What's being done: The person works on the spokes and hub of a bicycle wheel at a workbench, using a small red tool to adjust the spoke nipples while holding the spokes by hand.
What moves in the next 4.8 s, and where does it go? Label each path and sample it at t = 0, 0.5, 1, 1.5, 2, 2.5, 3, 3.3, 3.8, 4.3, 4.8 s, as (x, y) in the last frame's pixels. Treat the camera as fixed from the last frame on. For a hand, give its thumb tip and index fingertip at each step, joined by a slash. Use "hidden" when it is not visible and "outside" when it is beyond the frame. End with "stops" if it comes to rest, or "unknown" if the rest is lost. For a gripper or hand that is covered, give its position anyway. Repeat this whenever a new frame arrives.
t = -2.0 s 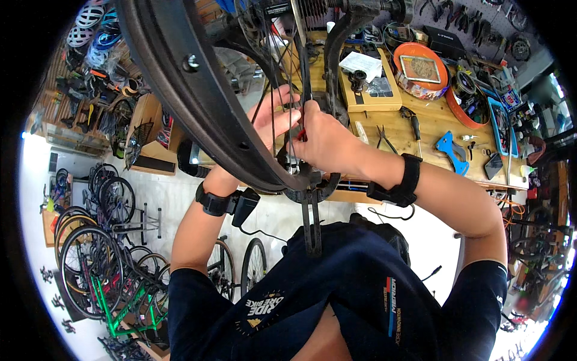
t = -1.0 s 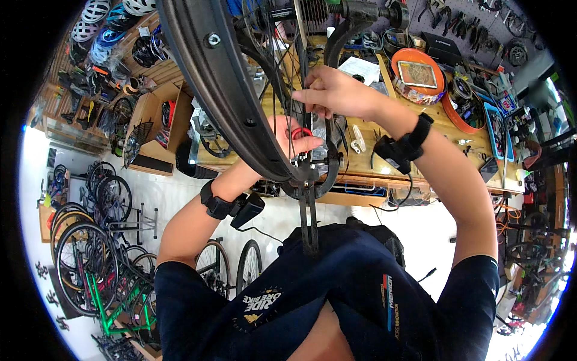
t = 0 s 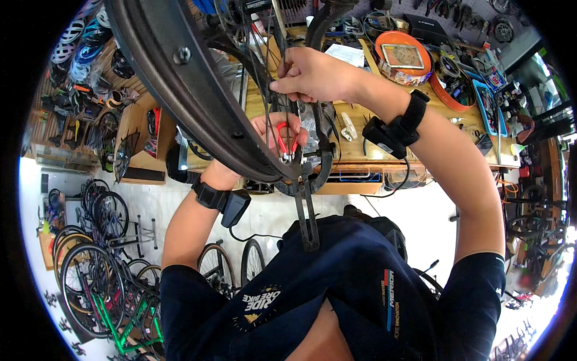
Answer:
red spoke wrench: (286, 137) (287, 128) (285, 129) (284, 128) (285, 136) (314, 102) (320, 108) (315, 122) (296, 134) (290, 131) (288, 134)
black spoked bicycle wheel: (212, 83) (206, 75) (195, 77) (189, 81) (188, 81) (197, 79) (195, 87) (192, 88) (193, 88) (205, 90) (209, 87)
left hand: (280, 131)/(295, 128) (305, 130)/(291, 138) (302, 131)/(286, 143) (301, 138)/(293, 132) (275, 143)/(278, 128) (264, 92)/(270, 75) (296, 119)/(282, 86) (263, 93)/(277, 85) (283, 108)/(282, 88) (285, 109)/(281, 87) (264, 108)/(273, 101)
right hand: (272, 87)/(285, 81) (277, 88)/(290, 79) (278, 95)/(289, 92) (291, 129)/(298, 130) (278, 136)/(298, 141) (309, 96)/(303, 96) (321, 107)/(316, 101) (316, 123)/(309, 117) (296, 138)/(291, 134) (282, 141)/(289, 132) (285, 148)/(290, 123)

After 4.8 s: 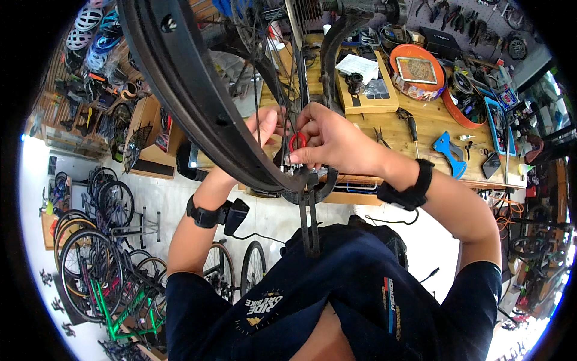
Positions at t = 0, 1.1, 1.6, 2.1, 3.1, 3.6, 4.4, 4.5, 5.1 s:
red spoke wrench: (298, 143) (299, 141) (299, 146) (302, 139) (300, 137) (296, 134) (285, 126) stops
black spoked bicycle wheel: (224, 92) (219, 97) (227, 95) (226, 89) (213, 95) (298, 103) (299, 120) (300, 123) (303, 122)
left hand: (276, 117)/(285, 110) (316, 143)/(302, 143) (299, 147)/(308, 136) (313, 144)/(305, 140) (304, 145)/(298, 143) (293, 126)/(301, 112) (277, 99)/(299, 118) (276, 87)/(310, 101) (280, 95)/(302, 111)
right hand: (294, 157)/(301, 133) (280, 94)/(303, 107) (278, 84)/(298, 100) (281, 91)/(301, 104) (308, 129)/(306, 129) (302, 132)/(306, 135) (296, 114)/(292, 124) stops

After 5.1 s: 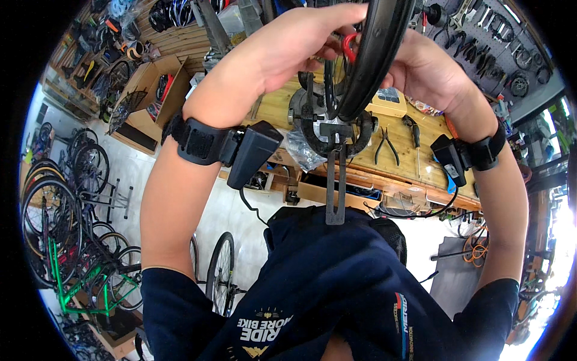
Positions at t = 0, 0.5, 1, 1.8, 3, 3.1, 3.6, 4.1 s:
red spoke wrench: (350, 48) (337, 102) (333, 94) (352, 96) (336, 92) (338, 87) (328, 92) (323, 93)
black spoked bicycle wheel: (370, 50) (310, 43) (249, 30) (242, 27) (252, 24) (253, 24) (262, 30) (256, 28)
left hand: (364, 13)/(367, 44) (339, 87)/(332, 78) (335, 91)/(331, 79) (338, 87)/(336, 78) (328, 47)/(333, 64) (329, 48)/(333, 65) (329, 50)/(329, 65) (326, 52)/(326, 67)
right hand: (369, 42)/(356, 54) (332, 92)/(336, 97) (335, 103)/(336, 98) (358, 93)/(351, 89) (340, 99)/(337, 104) (335, 94)/(339, 103) (318, 90)/(330, 87) (314, 95)/(332, 84)

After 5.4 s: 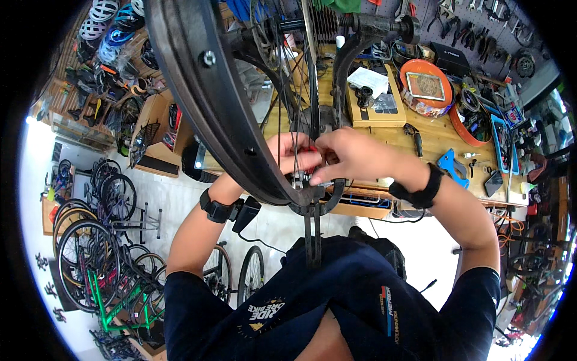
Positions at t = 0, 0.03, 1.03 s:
left hand: (316, 156)/(318, 158) (318, 160)/(317, 160) (325, 158)/(296, 163)
right hand: (318, 175)/(326, 158) (323, 173)/(330, 158) (304, 101)/(308, 119)

